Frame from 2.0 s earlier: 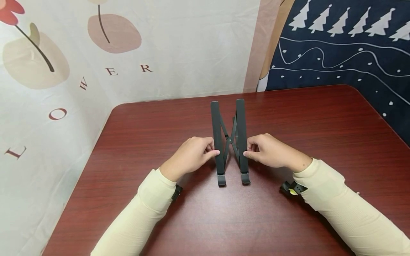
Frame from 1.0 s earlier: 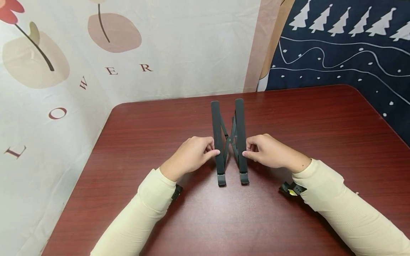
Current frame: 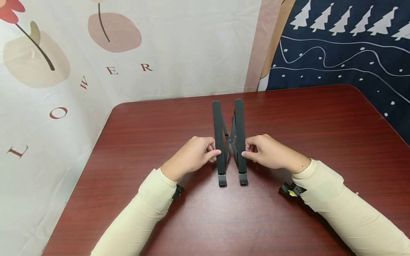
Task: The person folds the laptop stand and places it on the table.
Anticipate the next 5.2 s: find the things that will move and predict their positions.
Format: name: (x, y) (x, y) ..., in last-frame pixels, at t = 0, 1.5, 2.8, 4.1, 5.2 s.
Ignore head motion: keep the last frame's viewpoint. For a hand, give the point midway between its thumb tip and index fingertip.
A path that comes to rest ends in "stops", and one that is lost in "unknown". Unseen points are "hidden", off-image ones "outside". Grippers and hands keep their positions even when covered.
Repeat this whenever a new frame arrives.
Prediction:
left hand: (212, 155) (215, 157) (217, 159) (218, 160) (219, 162)
right hand: (241, 156) (239, 158) (237, 160) (236, 162) (234, 165)

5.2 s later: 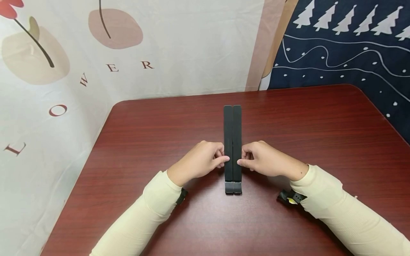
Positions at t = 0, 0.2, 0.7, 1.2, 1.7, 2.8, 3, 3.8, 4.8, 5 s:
left hand: (221, 161) (221, 161) (221, 161) (219, 168) (218, 177) (218, 176) (218, 176) (217, 175) (211, 172) (210, 172)
right hand: (236, 165) (236, 165) (236, 165) (237, 159) (242, 122) (224, 109) (224, 109) (228, 109) (235, 113) (237, 113)

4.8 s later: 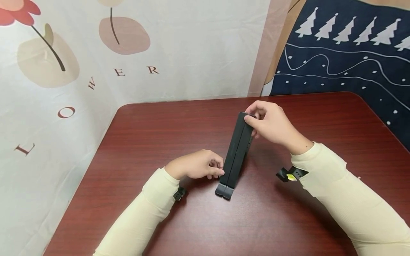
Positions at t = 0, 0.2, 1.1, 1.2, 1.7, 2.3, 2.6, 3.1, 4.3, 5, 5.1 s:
left hand: (214, 175) (213, 174) (209, 166) (208, 166) (208, 166) (209, 173) (208, 177) (208, 181) (206, 178) (201, 173) (200, 171)
right hand: (239, 117) (240, 117) (245, 118) (245, 118) (248, 116) (255, 129) (255, 132) (254, 136) (255, 141) (257, 144) (257, 145)

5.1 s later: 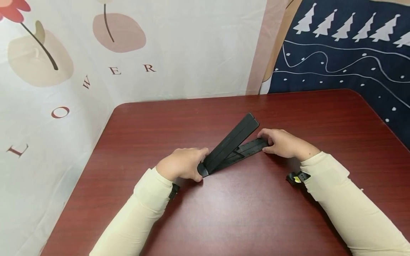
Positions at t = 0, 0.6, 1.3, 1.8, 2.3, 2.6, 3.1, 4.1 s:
left hand: (197, 171) (195, 167) (191, 157) (191, 149) (192, 140) (192, 137) (195, 134) (202, 127)
right hand: (255, 144) (257, 146) (258, 152) (257, 156) (257, 161) (256, 163) (256, 166) (255, 173)

